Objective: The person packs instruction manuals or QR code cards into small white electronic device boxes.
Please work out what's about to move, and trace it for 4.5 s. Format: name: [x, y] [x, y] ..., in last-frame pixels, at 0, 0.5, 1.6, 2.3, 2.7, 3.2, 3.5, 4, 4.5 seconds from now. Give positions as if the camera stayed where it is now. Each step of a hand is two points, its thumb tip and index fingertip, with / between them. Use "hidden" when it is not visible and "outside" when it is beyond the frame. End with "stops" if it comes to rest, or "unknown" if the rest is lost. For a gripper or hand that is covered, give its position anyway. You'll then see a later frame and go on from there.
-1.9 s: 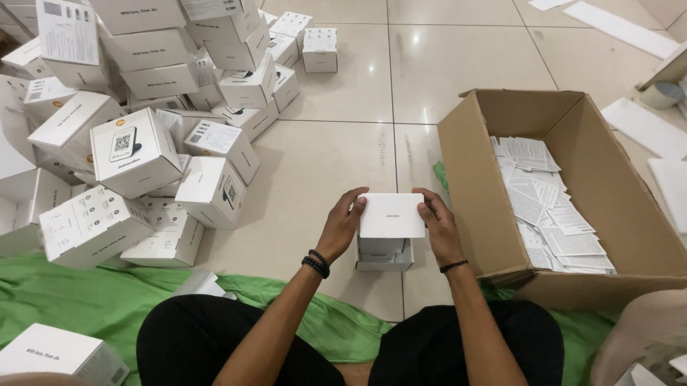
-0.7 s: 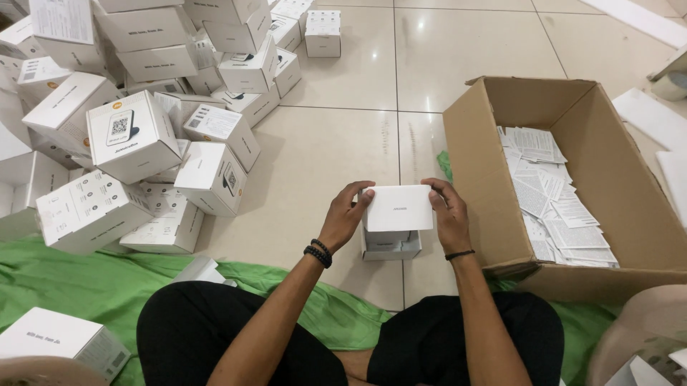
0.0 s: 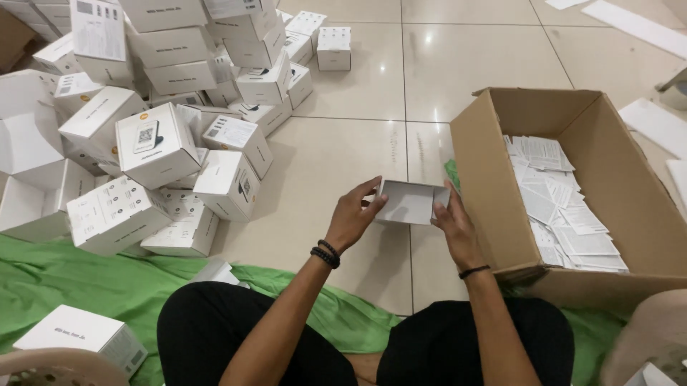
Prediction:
small white device box: [410, 203] [405, 215] [400, 29] hidden hidden hidden hidden hidden hidden
small white device box: [227, 186] [227, 186] [246, 184] [365, 246] [374, 241] [387, 213] [394, 214] [402, 212] [402, 212]
Jio instruction manual: hidden hidden hidden hidden hidden hidden hidden [509, 191] [509, 160]
left hand: [382, 197]/[376, 181] [383, 211]/[378, 198] [263, 196]/[221, 173] [344, 230]/[326, 223] [340, 227]/[335, 232] [406, 230]/[406, 197] [408, 219]/[410, 193] [462, 189]/[460, 167] [502, 170]/[502, 171]
right hand: [439, 205]/[443, 187] [438, 216]/[439, 202] [363, 256]/[370, 217] [397, 229]/[402, 217] [421, 210]/[422, 204] [475, 200]/[474, 194] [547, 186]/[549, 182] [525, 205]/[528, 202] [532, 177]/[524, 176]

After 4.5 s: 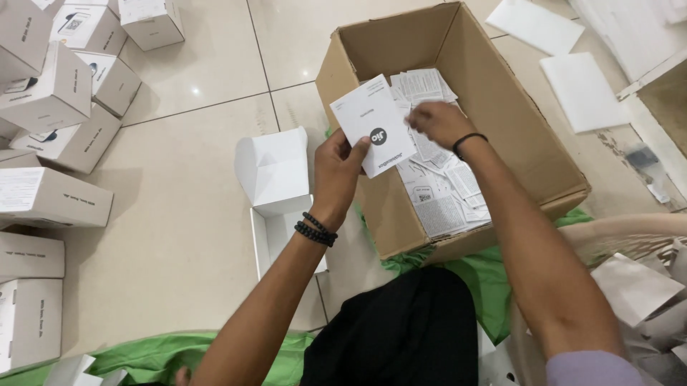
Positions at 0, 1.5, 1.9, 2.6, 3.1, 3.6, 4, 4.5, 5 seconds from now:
Jio instruction manual: [372, 125] [299, 184] hidden hidden hidden hidden hidden hidden hidden
QR code card: hidden [331, 190] [287, 256] [287, 256] [287, 256] [287, 256] [287, 256] hidden hidden
folded white cardboard insert: hidden hidden hidden hidden hidden outside outside [302, 242] [299, 222]
left hand: [368, 141]/[371, 139] [297, 194]/[313, 201] [238, 214]/[234, 206] [251, 222]/[250, 209] outside outside outside [223, 290]/[180, 244] [437, 301]/[428, 256]
right hand: [415, 125]/[409, 124] [342, 156]/[340, 148] [289, 181]/[287, 173] [380, 117]/[383, 109] outside outside outside [301, 216]/[289, 201] [466, 262]/[471, 247]

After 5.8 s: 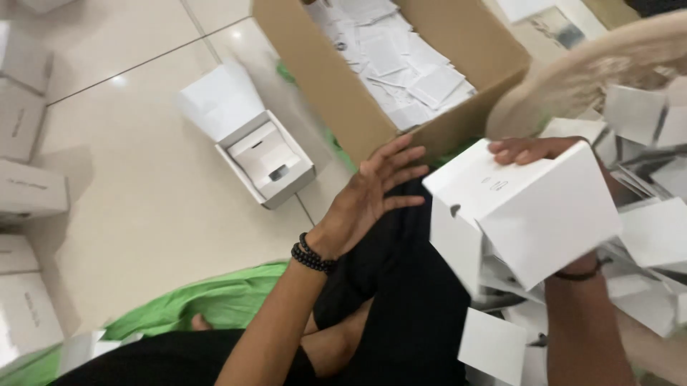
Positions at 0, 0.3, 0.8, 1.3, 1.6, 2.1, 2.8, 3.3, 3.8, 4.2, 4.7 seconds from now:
small white device box: [250, 137] [250, 137] [250, 137] [244, 128] [247, 129] [246, 135] [246, 133] [241, 134] [239, 138] [237, 136] [227, 127]
white cardboard cover insert with printed icons: [517, 206] [336, 170] [254, 152] [254, 133] [255, 140] [255, 156] [256, 149] [250, 154] [249, 156] [239, 155] [239, 155]
left hand: [374, 165]/[403, 140] [284, 185]/[294, 132] [224, 166]/[207, 137] [235, 153]/[210, 128] [255, 168]/[216, 133] [259, 185]/[224, 149] [287, 174]/[275, 148] [268, 177]/[265, 140] [265, 165]/[264, 137] [239, 142]/[224, 122] [133, 112]/[175, 103]
right hand: [522, 169]/[508, 155] [348, 132]/[339, 129] [323, 107]/[309, 99] [267, 116]/[250, 91] [274, 130]/[252, 106] [296, 153]/[261, 129] [300, 176]/[284, 129] [293, 182]/[280, 135] [290, 187]/[277, 136] [265, 112]/[274, 101] [279, 56]/[252, 72]

